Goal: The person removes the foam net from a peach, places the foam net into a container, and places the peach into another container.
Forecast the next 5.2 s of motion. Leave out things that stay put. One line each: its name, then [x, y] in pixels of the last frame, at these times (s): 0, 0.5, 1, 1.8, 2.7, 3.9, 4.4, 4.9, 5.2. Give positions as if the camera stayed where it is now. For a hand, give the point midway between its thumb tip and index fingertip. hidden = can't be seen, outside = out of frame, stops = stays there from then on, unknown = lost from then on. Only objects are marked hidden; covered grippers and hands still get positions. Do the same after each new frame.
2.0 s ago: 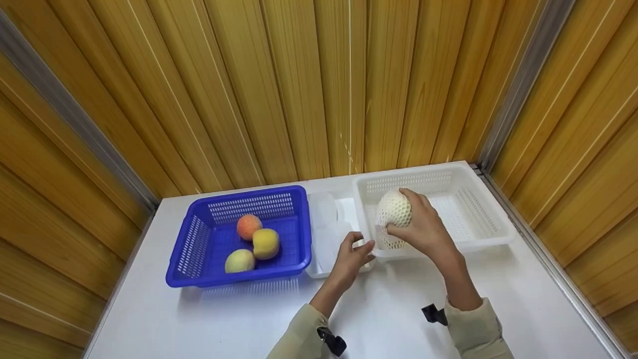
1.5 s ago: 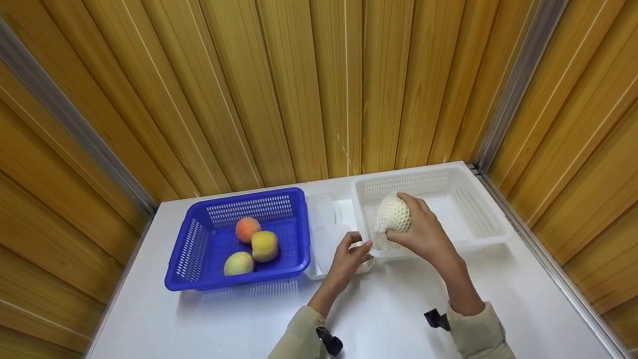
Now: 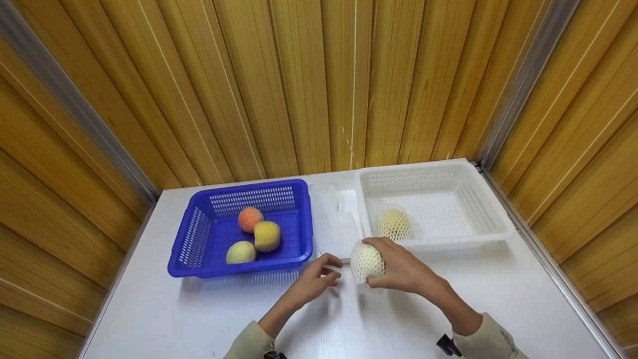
pale yellow peach with pink blush: [369, 261] [350, 278] [340, 274] [344, 279] [344, 274] [332, 285] [343, 263] stops
white foam net: [367, 263] [348, 283] [339, 278] [341, 281] [342, 275] [328, 286] [337, 264] stops
left hand: [346, 272] [323, 282] [324, 286] [317, 285] [311, 283] [311, 283] [318, 280] [327, 266] [333, 270]
right hand: [372, 264] [353, 281] [346, 276] [358, 279] [357, 279] [335, 288] [345, 265] [349, 258] [349, 260]

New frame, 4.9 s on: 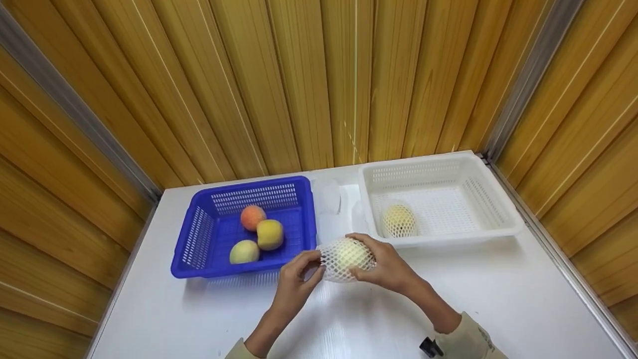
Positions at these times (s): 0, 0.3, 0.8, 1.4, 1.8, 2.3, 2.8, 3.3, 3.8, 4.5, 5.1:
pale yellow peach with pink blush: [352, 257] [352, 260] [351, 263] [350, 263] [352, 263] [351, 264] [349, 265] [346, 263] [342, 265] [333, 262] [322, 258]
left hand: [331, 265] [338, 269] [348, 269] [349, 271] [354, 270] [351, 272] [348, 275] [349, 272] [347, 273] [338, 269] [332, 265]
right hand: [354, 257] [354, 258] [348, 260] [350, 261] [353, 261] [353, 262] [353, 264] [357, 264] [363, 264] [368, 258] [377, 253]

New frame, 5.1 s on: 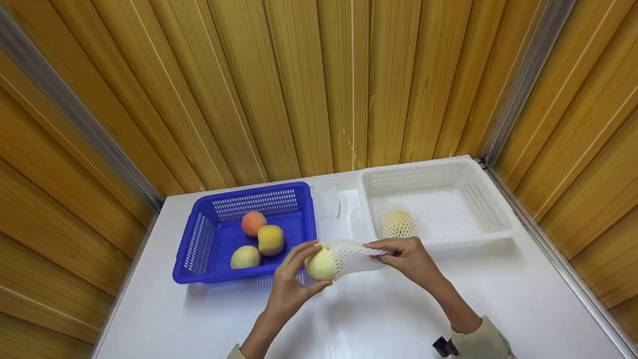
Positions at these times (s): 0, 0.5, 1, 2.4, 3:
pale yellow peach with pink blush: [322, 262] [302, 258] [287, 253] [267, 233] hidden
white foam net: [356, 257] [358, 252] [361, 244] [359, 236] hidden
left hand: [332, 269] [309, 264] [293, 257] [274, 235] unknown
right hand: [376, 256] [382, 252] [384, 245] [375, 230] unknown

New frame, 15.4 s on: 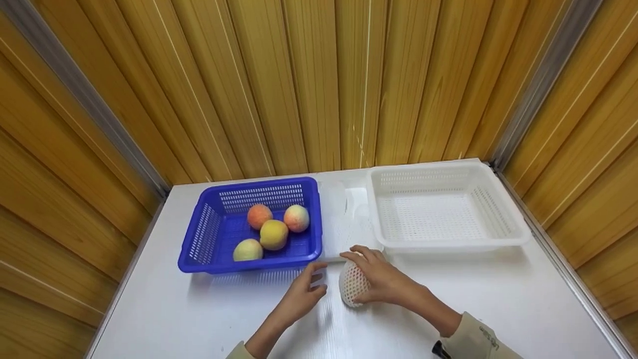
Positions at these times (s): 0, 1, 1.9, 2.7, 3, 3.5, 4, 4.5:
yellow peach with red patch: [356, 281] [358, 266] [357, 255] [335, 254] [323, 250] [309, 244] [295, 240] [275, 233]
white foam net: [354, 283] [355, 269] [350, 258] [340, 256] [347, 249] [360, 241] [369, 226] [370, 222]
left hand: [332, 280] [337, 283] [341, 269] [337, 261] [326, 254] [311, 248] [297, 244] [277, 237]
right hand: [353, 281] [356, 270] [358, 255] [351, 253] [363, 247] [375, 237] [384, 225] [387, 224]

